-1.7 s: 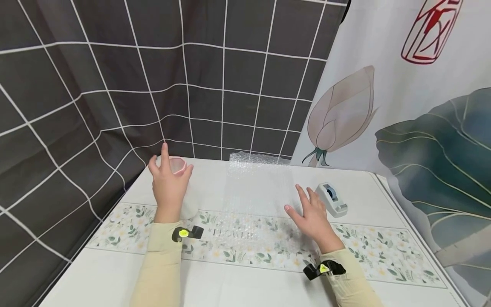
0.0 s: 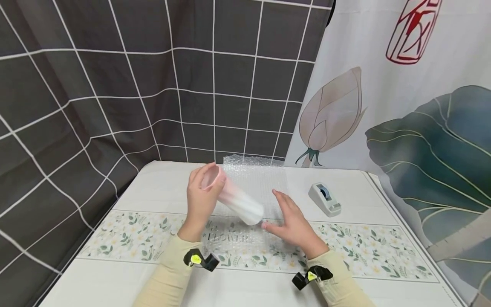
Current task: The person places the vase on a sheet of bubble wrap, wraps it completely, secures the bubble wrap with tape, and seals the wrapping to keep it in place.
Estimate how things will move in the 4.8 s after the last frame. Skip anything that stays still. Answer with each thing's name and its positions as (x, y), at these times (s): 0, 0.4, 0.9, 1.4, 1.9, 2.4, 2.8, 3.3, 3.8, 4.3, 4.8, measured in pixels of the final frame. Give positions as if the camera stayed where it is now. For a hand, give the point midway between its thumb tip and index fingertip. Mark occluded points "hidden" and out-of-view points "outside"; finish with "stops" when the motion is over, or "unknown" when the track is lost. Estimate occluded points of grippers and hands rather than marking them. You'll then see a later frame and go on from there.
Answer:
pink and white vase: (234, 196) (248, 201) (251, 205) (253, 208) (256, 218) (256, 225) (256, 229) (256, 232) (257, 234) (259, 236) (260, 237)
left hand: (222, 171) (237, 179) (244, 183) (251, 187) (261, 217) (257, 228) (255, 234) (256, 239) (255, 243) (255, 243) (257, 238)
right hand: (272, 207) (266, 211) (263, 220) (269, 220) (275, 221) (274, 226) (272, 230) (268, 236) (271, 237) (274, 236) (276, 240)

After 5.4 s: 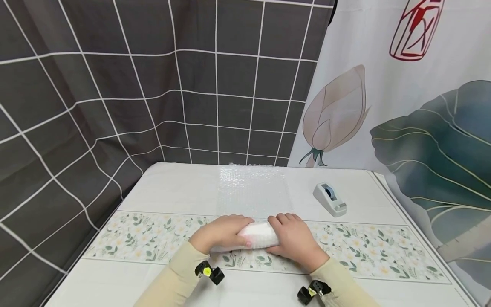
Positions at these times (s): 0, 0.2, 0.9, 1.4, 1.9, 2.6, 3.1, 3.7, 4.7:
pink and white vase: (256, 235) (259, 235) (263, 236) (262, 237) (264, 240) (266, 241) (262, 242) (261, 241) (258, 238)
clear bubble wrap sheet: (254, 207) (256, 207) (262, 211) (258, 212) (263, 214) (268, 216) (258, 220) (263, 223) (255, 226)
left hand: (256, 236) (257, 232) (269, 240) (266, 239) (268, 242) (267, 243) (257, 248) (246, 247) (243, 240)
right hand: (271, 236) (271, 236) (275, 241) (271, 239) (273, 243) (275, 240) (276, 245) (280, 245) (286, 237)

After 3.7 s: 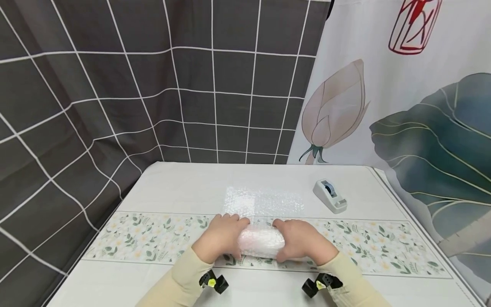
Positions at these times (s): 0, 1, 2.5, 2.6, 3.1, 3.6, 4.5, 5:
clear bubble wrap sheet: (263, 221) (255, 225) (258, 232) (259, 233) (263, 234) (261, 237) (266, 239) (261, 242)
left hand: (246, 245) (243, 238) (247, 241) (248, 239) (252, 237) (248, 244) (253, 240) (250, 246)

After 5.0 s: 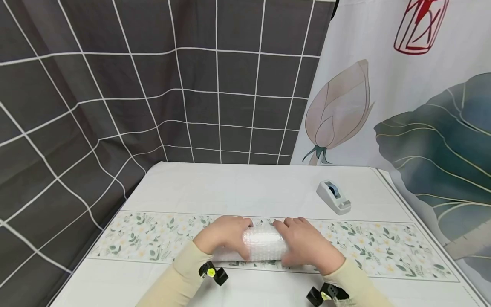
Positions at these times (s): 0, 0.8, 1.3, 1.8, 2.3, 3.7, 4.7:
pink and white vase: (264, 242) (270, 241) (265, 241) (267, 236) (270, 221) (269, 213) (269, 214)
clear bubble wrap sheet: (264, 242) (270, 241) (265, 241) (267, 236) (271, 221) (270, 213) (270, 214)
left hand: (253, 247) (257, 239) (256, 242) (254, 233) (250, 214) (247, 208) (247, 208)
right hand: (283, 240) (285, 242) (283, 242) (284, 236) (346, 197) (354, 204) (356, 209)

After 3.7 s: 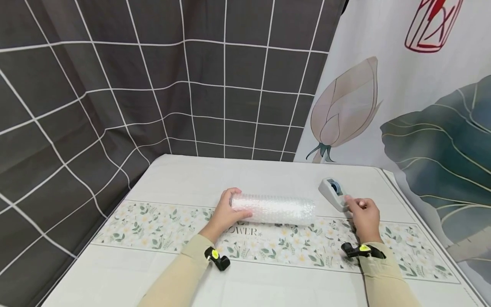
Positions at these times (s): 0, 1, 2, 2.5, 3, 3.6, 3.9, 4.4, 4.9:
strip of clear tape: (344, 196) (345, 198) (353, 208) (329, 215) (317, 220) (272, 220) (271, 221) (271, 222) hidden
left hand: (249, 202) (249, 202) (251, 204) (258, 200) (267, 198) stops
right hand: (357, 203) (359, 208) (361, 205) (337, 212) (318, 215) (274, 223) stops

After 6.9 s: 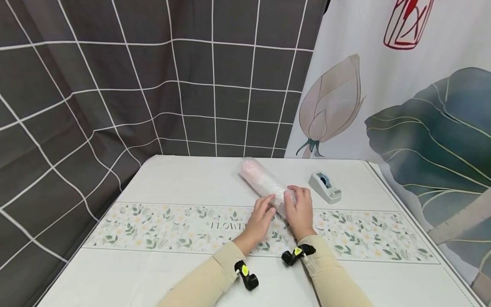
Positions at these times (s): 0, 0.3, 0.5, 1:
pink and white vase: (265, 184) (268, 182) (267, 179) (265, 171)
clear bubble wrap sheet: (265, 184) (268, 182) (267, 179) (265, 171)
left hand: (277, 201) (269, 197) (266, 194) (263, 187)
right hand: (290, 190) (291, 190) (287, 190) (281, 189)

